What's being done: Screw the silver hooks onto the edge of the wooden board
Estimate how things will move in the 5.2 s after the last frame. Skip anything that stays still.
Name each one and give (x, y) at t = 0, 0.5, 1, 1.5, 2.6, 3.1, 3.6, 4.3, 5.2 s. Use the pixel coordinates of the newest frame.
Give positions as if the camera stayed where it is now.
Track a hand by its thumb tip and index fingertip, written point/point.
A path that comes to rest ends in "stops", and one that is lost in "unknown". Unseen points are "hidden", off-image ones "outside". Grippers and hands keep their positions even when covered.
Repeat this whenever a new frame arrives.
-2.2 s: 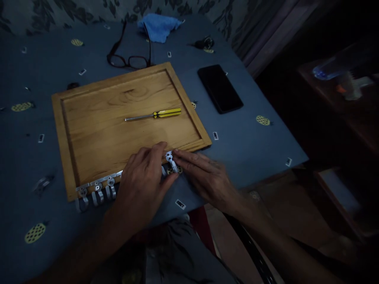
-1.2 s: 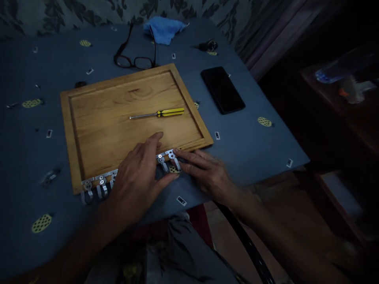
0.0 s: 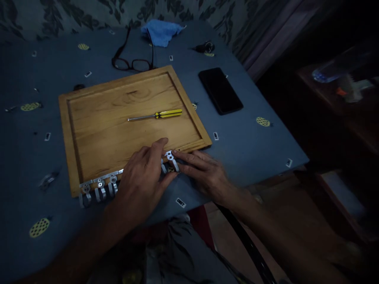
small metal screw: hidden hidden hidden hidden hidden hidden (100, 134) (170, 149) (170, 150)
left hand: (168, 169)/(170, 142) (172, 169)/(170, 142) (172, 168)/(171, 144) (151, 164)/(147, 153) (26, 135)/(37, 143) (22, 129)/(30, 135) (97, 136)/(98, 133) (171, 153)/(171, 148) (175, 156)/(174, 147)

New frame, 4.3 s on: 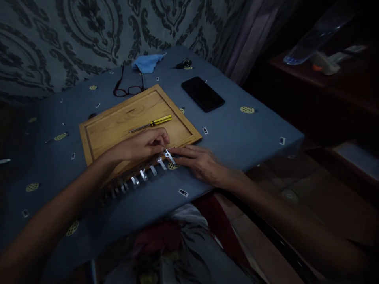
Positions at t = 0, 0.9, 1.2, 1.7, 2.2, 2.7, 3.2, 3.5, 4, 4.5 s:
left hand: (166, 150)/(167, 147) (170, 152)/(169, 146) (169, 153)/(169, 145) (169, 152)/(170, 143) (170, 152)/(170, 144) (166, 146)/(166, 141) (172, 167)/(166, 138) (171, 164)/(164, 137) (170, 163)/(162, 140) (171, 164)/(164, 143)
right hand: (186, 159)/(168, 162) (187, 160)/(168, 162) (186, 160)/(168, 162) (186, 160)/(169, 161) (187, 159)/(168, 161) (186, 160)/(169, 162) (182, 160)/(167, 161) (182, 161)/(167, 162) (182, 161)/(169, 163) (174, 125)/(163, 118)

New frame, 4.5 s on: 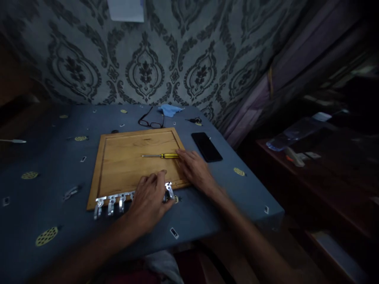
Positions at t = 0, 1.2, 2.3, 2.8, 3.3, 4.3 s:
yellow and black screwdriver: (163, 155) (183, 155) (189, 161) (187, 163) (184, 166) (172, 171)
right hand: (181, 162)/(174, 153) (178, 145)/(182, 150) (190, 153)/(189, 155) (188, 156)/(187, 157) (182, 159)/(182, 159) (163, 178)/(172, 171)

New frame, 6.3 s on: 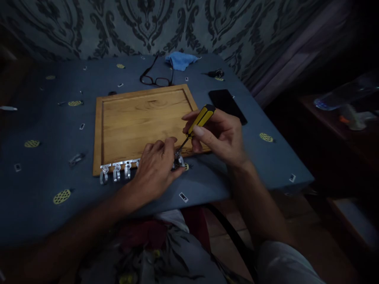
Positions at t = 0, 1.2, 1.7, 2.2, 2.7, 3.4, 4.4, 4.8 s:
yellow and black screwdriver: (194, 129) (205, 123) (197, 129) (195, 127) (192, 127) (188, 126) (198, 129) (191, 128)
right hand: (189, 128)/(183, 123) (200, 116)/(200, 117) (189, 123)/(195, 124) (187, 126)/(189, 119) (179, 131)/(191, 125) (179, 127)/(179, 118) (193, 121)/(199, 128) (182, 131)/(187, 123)

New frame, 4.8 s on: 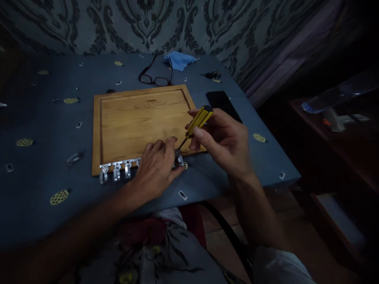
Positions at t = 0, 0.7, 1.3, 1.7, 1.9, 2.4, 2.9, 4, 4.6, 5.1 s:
yellow and black screwdriver: (193, 129) (190, 130) (203, 129) (199, 131) (199, 131) (194, 130) (194, 131) (200, 133) (196, 134) (192, 135)
right hand: (185, 132)/(189, 124) (176, 134)/(186, 131) (199, 121)/(202, 125) (191, 125)/(199, 129) (188, 127)/(200, 132) (181, 132)/(192, 130) (183, 131)/(188, 128) (192, 124)/(204, 130) (184, 135)/(195, 132) (177, 140)/(188, 135)

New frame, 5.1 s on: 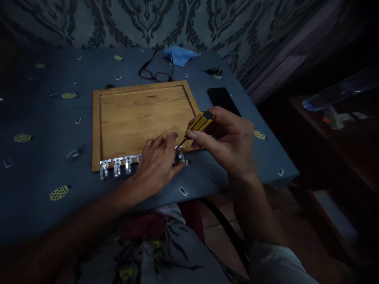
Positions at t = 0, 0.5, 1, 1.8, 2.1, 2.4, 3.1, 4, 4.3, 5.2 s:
yellow and black screwdriver: (194, 130) (205, 127) (200, 129) (198, 131) (195, 131) (219, 124) (202, 132) (195, 131) (192, 130) (205, 130)
right hand: (179, 135)/(190, 130) (199, 117)/(210, 129) (187, 126)/(204, 130) (187, 133)/(192, 126) (180, 133)/(189, 134) (219, 113)/(216, 122) (191, 130)/(199, 132) (182, 134)/(192, 134) (180, 134)/(190, 132) (202, 125)/(205, 131)

